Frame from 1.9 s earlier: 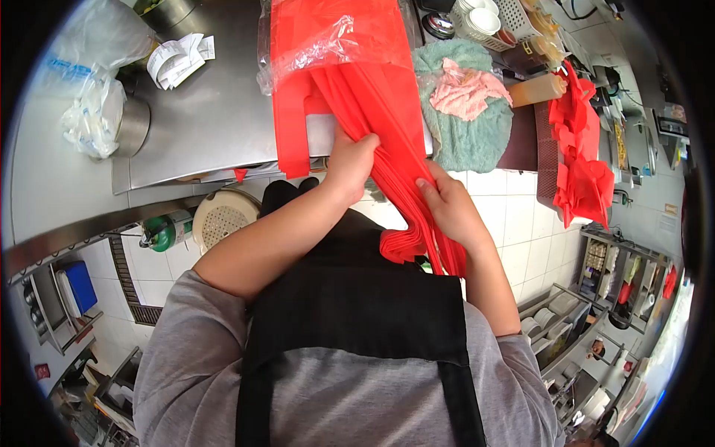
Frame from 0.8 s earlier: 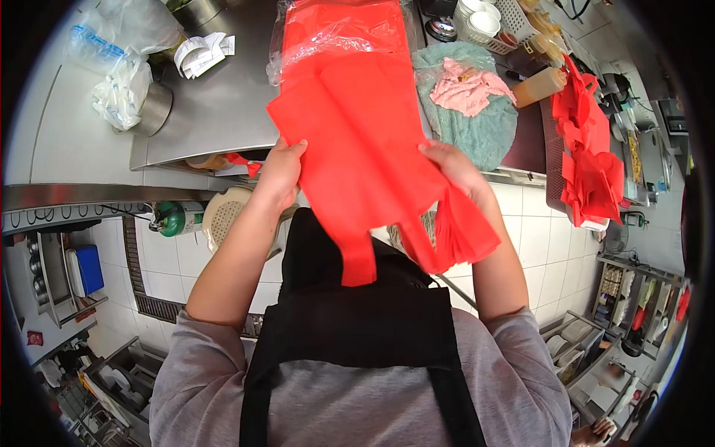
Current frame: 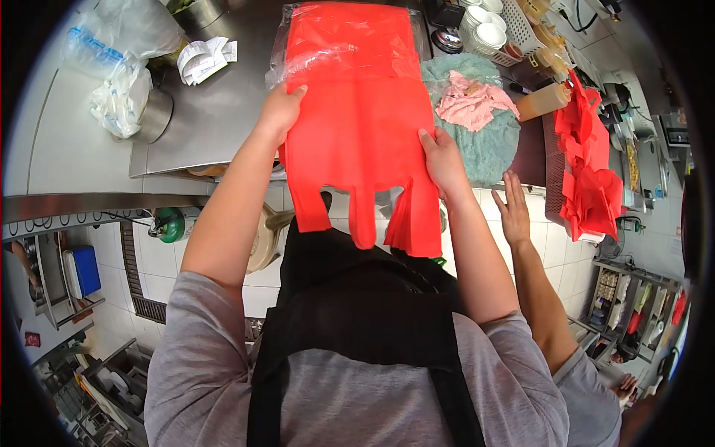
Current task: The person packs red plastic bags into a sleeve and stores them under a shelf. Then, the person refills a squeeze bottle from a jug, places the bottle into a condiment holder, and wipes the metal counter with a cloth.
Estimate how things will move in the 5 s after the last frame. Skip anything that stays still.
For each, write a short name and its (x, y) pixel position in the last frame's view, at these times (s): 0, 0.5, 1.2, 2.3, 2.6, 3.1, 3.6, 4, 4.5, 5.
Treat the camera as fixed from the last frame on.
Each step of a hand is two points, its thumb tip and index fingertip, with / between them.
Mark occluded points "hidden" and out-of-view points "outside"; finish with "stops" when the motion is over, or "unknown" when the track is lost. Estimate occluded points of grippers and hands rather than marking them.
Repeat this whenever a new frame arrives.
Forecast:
stack of red bags: (360, 140) (349, 109) (340, 58) hidden hidden hidden hidden hidden hidden hidden
clear sleeve of red bags: (352, 42) (352, 42) (340, 41) (345, 48) (345, 46) (347, 47) (347, 50) (348, 53) stops
left hand: (305, 87)/(307, 87) (298, 105)/(285, 89) (291, 87)/(292, 80) (330, 82)/(329, 73) (336, 72)/(340, 65) (349, 63)/(345, 59) (350, 79)/(351, 70) (350, 68)/(345, 67) (351, 92)/(356, 69) (363, 105)/(359, 67)
right hand: (422, 129)/(413, 129) (408, 115)/(409, 112) (397, 97)/(399, 87) (379, 54)/(383, 51) (375, 60)/(383, 55) (369, 69)/(376, 59) (377, 66)/(374, 59) (377, 69)/(375, 64) (427, 19)/(425, 21) outside

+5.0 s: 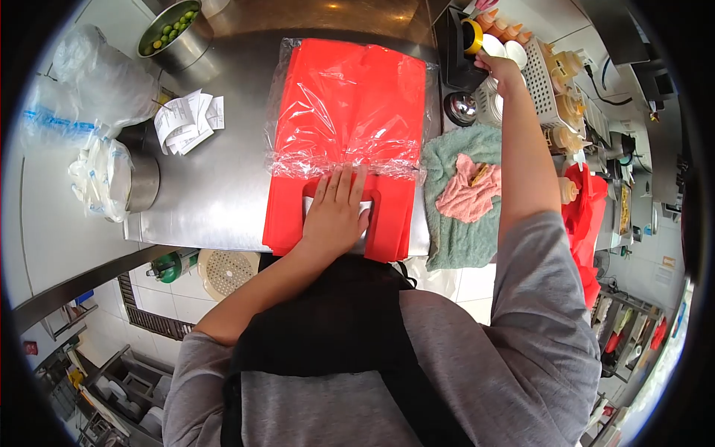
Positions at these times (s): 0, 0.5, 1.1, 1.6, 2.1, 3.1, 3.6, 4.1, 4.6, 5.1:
left hand: (364, 211)/(362, 169) (358, 207)/(354, 168) (354, 207)/(354, 173) (353, 206)/(357, 173) (353, 207)/(358, 175) (371, 203)/(365, 159) (387, 201)/(391, 160) (399, 208)/(403, 169) (394, 202)/(395, 168) (383, 169)/(381, 164)
right hand: (476, 49)/(474, 54) (478, 79)/(486, 87) (349, 150)/(356, 156) (353, 159)/(356, 158) (353, 159)/(356, 158) (459, 92)/(459, 88) (471, 48)/(472, 56) (473, 74)/(472, 82) (454, 89)/(452, 93) (398, 164)/(403, 160)

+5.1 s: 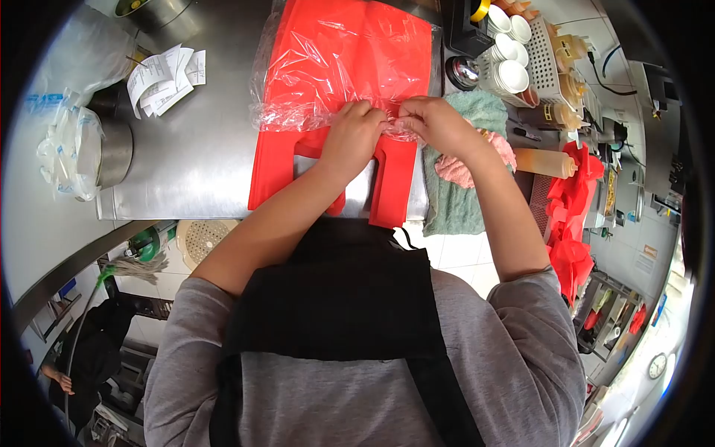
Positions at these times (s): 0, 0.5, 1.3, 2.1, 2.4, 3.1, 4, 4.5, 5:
clear sleeve of red bags: (343, 83) (343, 83) (348, 78) (340, 84) (341, 80) (339, 76) (359, 97) outside (297, 109)
left hand: (385, 126)/(382, 121) (380, 124)/(379, 119) (281, 128)/(286, 102) (273, 102)/(273, 99) (280, 97)/(270, 94) (268, 102)/(266, 93) (300, 88)/(305, 84) (375, 105)/(362, 49) (193, 145)/(229, 128)
right hand: (402, 121)/(407, 118) (402, 107)/(404, 83) (478, 12)/(473, 21) (478, 17)/(477, 24) (290, 72)/(289, 85) (298, 87)/(318, 58) (413, 120)/(417, 104) (445, 119)/(478, 78) (377, 72)/(388, 72)

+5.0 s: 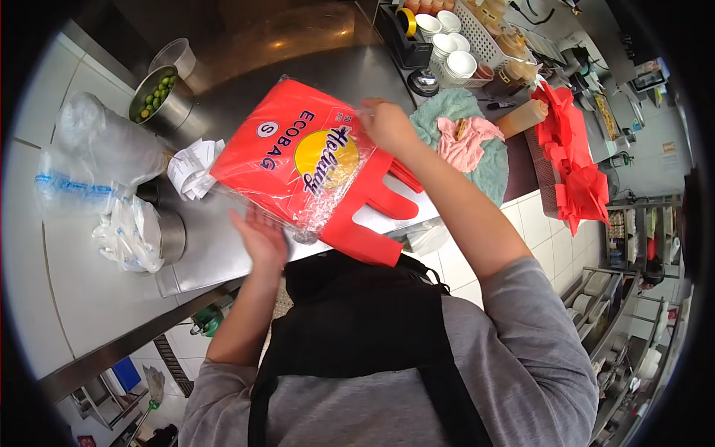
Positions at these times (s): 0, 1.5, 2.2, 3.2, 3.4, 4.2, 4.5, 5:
clear sleeve of red bags: (311, 162) (577, 145) (590, 185) (501, 266) (502, 265) (496, 258) (485, 241) (476, 217)
plastic basket of red bags: (525, 102) (525, 102) (592, 211) (505, 291) (504, 285) (509, 269) (478, 268) (474, 247)
white plastic bag with blue print: hidden (423, 231) (423, 231) (423, 231) (423, 231) (461, 225) (490, 224) (490, 224)
left hand: (240, 206)/(264, 190) (577, 167)/(556, 141) (573, 210)/(571, 200) (474, 293)/(476, 280) (476, 243)/(474, 229) (431, 205)/(419, 197) (429, 220)/(424, 210) (438, 255)/(439, 237)
right hand: (354, 111)/(363, 107) (592, 152)/(591, 156) (605, 201)/(602, 198) (534, 278)/(530, 276) (532, 279)/(529, 277) (530, 262)/(527, 259) (522, 238)/(517, 236) (507, 212)/(503, 210)

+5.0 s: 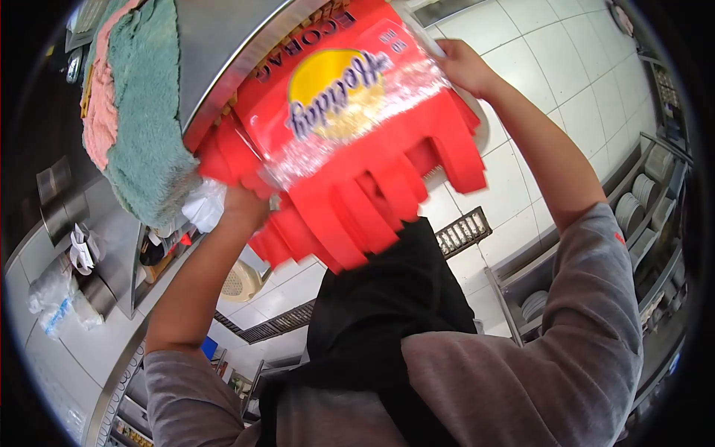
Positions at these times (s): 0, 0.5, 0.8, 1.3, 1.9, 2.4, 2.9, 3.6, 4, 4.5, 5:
clear sleeve of red bags: (335, 101) (315, 97) (302, 73) hidden hidden hidden hidden hidden hidden hidden hidden
plastic basket of red bags: (341, 168) (316, 137) (301, 119) (276, 40) hidden hidden hidden hidden hidden hidden hidden
squeeze bottle of orange sauce: hidden hidden hidden hidden hidden hidden hidden (24, 173) (180, 393) (206, 414) (232, 407)
squeeze bottle cap: hidden hidden hidden hidden hidden hidden hidden hidden (155, 428) (176, 445) outside
white plastic bag with blue print: (206, 206) (206, 206) (206, 206) (304, 166) (291, 150) stops
left hand: (282, 203)/(280, 170) (277, 196)/(273, 160) (292, 189)/(288, 158) (295, 172)/(289, 139) (264, 61)/(249, 56) (319, 104)/(296, 66) (306, 318)/(295, 294) (142, 376)/(135, 368) (170, 439)/(152, 424) (181, 442)/(183, 436) outside
right hand: (419, 57)/(419, 55) (465, 78)/(456, 65) (355, 127)/(375, 104) (293, 92)/(291, 81) (435, 111)/(435, 100) (447, 101)/(462, 86) (469, 200)/(476, 204) unknown

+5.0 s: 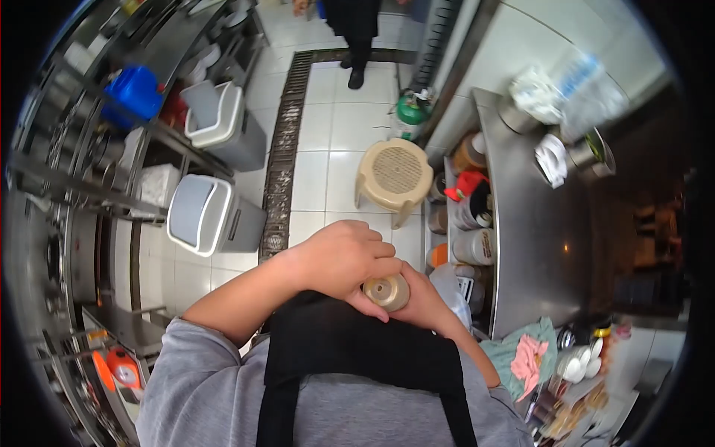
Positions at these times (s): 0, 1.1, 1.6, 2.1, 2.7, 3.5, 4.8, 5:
squeeze bottle of orange sauce: (387, 292) (286, 84) (312, 9) outside outside outside outside outside
squeeze bottle cap: (382, 289) (262, 39) (255, 14) outside outside outside outside outside
left hand: (384, 312)/(380, 268) (269, 56)/(271, 36) (250, 17)/(253, 20) outside outside outside outside (214, 3)/(205, 4)
right hand: (374, 310)/(381, 264) (274, 82)/(286, 63) (300, 8)/outside outside outside outside outside outside

